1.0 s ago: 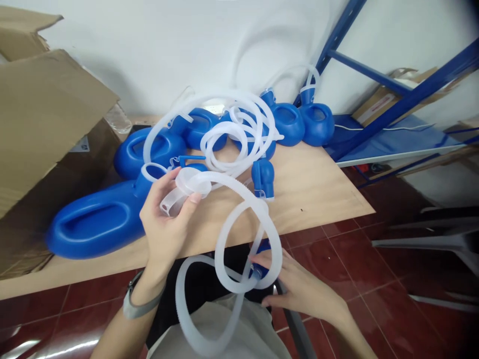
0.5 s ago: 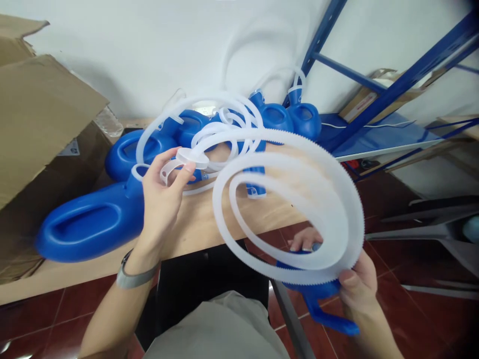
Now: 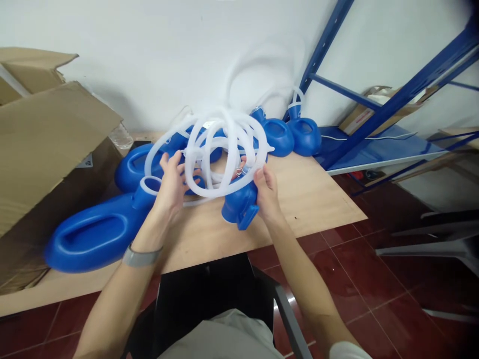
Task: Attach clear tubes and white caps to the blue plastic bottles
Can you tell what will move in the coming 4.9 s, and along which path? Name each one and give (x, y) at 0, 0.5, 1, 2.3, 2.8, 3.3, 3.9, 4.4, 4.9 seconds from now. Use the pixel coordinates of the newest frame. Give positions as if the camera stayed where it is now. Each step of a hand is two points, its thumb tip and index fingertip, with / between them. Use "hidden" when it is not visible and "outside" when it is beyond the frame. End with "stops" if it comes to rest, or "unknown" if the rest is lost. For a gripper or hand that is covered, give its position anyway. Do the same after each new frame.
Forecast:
coiled clear tube with white cap: (225, 155) (222, 170) (228, 178) (245, 190) (248, 185) (243, 187) (240, 187) stops
blue funnel with hook handle: (239, 204) (213, 221) (211, 225) (203, 230) (207, 228) (207, 227) (207, 233) (205, 233) (202, 233)
left hand: (179, 149)/(173, 148) (218, 219)/(202, 192) (218, 207)/(223, 204) (221, 213)/(226, 218) (217, 210)/(224, 214) (221, 212)/(231, 214) (230, 212)/(247, 215) unknown
right hand: (257, 165)/(238, 159) (238, 208)/(225, 195) (243, 212)/(221, 200) (226, 217)/(226, 218) (227, 218)/(226, 214) (226, 219)/(227, 216) (224, 224)/(226, 216) (224, 225)/(224, 220) (225, 223)/(226, 218)

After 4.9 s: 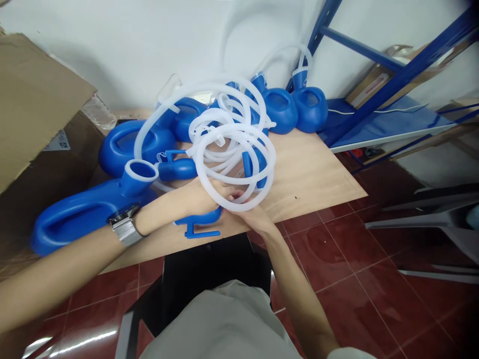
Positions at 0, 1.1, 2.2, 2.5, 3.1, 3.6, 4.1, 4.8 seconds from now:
coiled clear tube with white cap: (234, 167) (229, 173) (210, 171) (205, 170) (202, 186) (197, 194) (215, 176) (221, 168)
blue funnel with hook handle: (201, 216) (182, 234) (197, 241) (202, 243) (203, 259) (190, 274) (185, 283) (185, 223)
thin white ring: (176, 221) (154, 237) hidden hidden (177, 283) (172, 308) (158, 318) (147, 227)
left hand: (232, 195)/(241, 194) (213, 217)/(231, 210) unknown
right hand: (223, 206)/(225, 200) (219, 211)/(218, 214) (245, 197)/(242, 194) (221, 213)/(215, 215) (246, 174)/(243, 208) (246, 178)/(241, 205) (257, 164)/(258, 192) (252, 176)/(278, 160)

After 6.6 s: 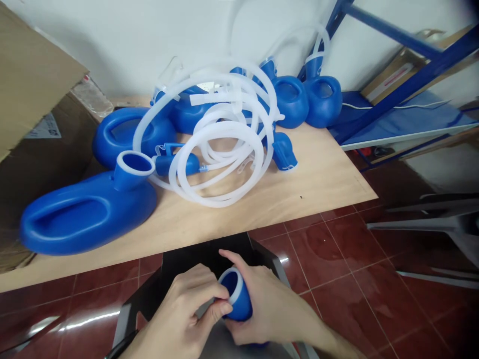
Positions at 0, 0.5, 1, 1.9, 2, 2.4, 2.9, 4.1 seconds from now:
blue funnel with hook handle: (238, 297) (232, 318) (263, 251) (265, 198) (262, 199) (252, 205) (234, 222) (248, 198)
thin white ring: (231, 285) (195, 252) (160, 220) (173, 212) (173, 211) (172, 212) stops
right hand: (232, 333)/(219, 247) (232, 337)/(217, 268) (251, 256)/(257, 229) (246, 208)/(241, 190) (243, 209)/(236, 193) (232, 214)/(226, 197) (211, 243)/(202, 223) (235, 210)/(225, 187)

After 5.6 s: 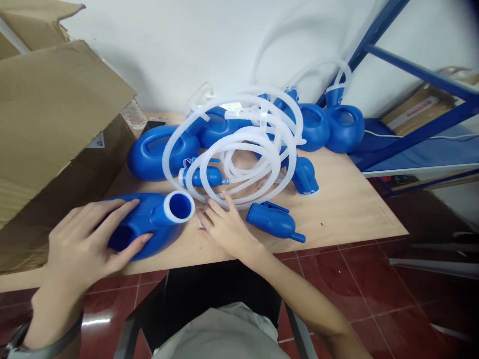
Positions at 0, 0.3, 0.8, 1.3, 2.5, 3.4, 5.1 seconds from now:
blue funnel with hook handle: (272, 220) (272, 220) (272, 220) (272, 224) (259, 226) (260, 236) (270, 256)
thin white ring: (204, 223) (210, 221) (217, 218) (217, 217) (213, 225) (237, 228) (271, 221)
wide white rim ring: (179, 206) (174, 194) stops
left hand: (146, 226)/(140, 201) (142, 214)/(135, 193) (135, 221)/(130, 201) (201, 254)/(207, 251) (219, 232)/(215, 214) (237, 237)/(237, 212) (276, 266)/(275, 222)
right hand: (199, 226)/(198, 211) (206, 225)/(204, 211) (221, 234)/(215, 227) (271, 237)/(276, 211) (256, 246)/(264, 211) (253, 256)/(262, 220) (281, 243)/(268, 208)

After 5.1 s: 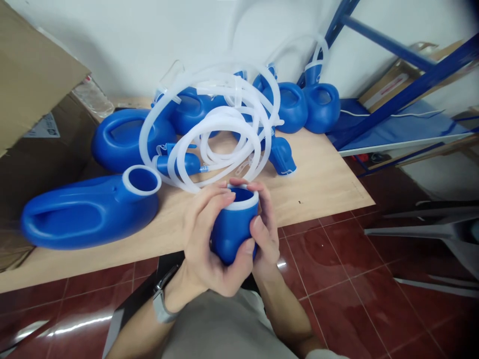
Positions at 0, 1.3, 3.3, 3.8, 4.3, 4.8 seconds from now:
blue funnel with hook handle: (234, 229) (251, 197) stops
thin white ring: (239, 197) (230, 198) stops
blue plastic bottle with handle: (88, 211) (88, 210) (122, 214) (134, 212) stops
wide white rim ring: (141, 179) (149, 178) hidden (196, 196) stops
left hand: (243, 239)/(235, 195) (153, 196)/(135, 162) (176, 211)/(177, 183) (194, 207)/(189, 172) (195, 209)/(194, 185) (197, 208)/(193, 184)
right hand: (248, 217)/(237, 186) (228, 214)/(213, 205) unknown

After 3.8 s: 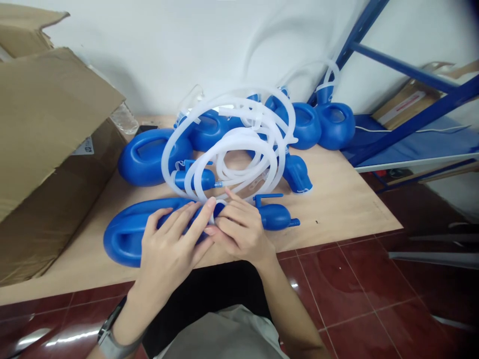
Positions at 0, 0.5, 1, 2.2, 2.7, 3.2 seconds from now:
blue plastic bottle with handle: (157, 230) (158, 230) (158, 230) outside hidden (118, 242)
wide white rim ring: (215, 214) (220, 215) (219, 216) (245, 303) hidden (188, 221)
left hand: (213, 226)/(212, 193) (213, 228)/(213, 204) (215, 227)/(213, 203) (239, 352)/(234, 277) (202, 357)/(183, 237) (186, 240)/(192, 200)
right hand: (206, 223)/(212, 233) (208, 233)/(220, 199) (214, 232)/(217, 205) (194, 354)/(217, 280) unknown

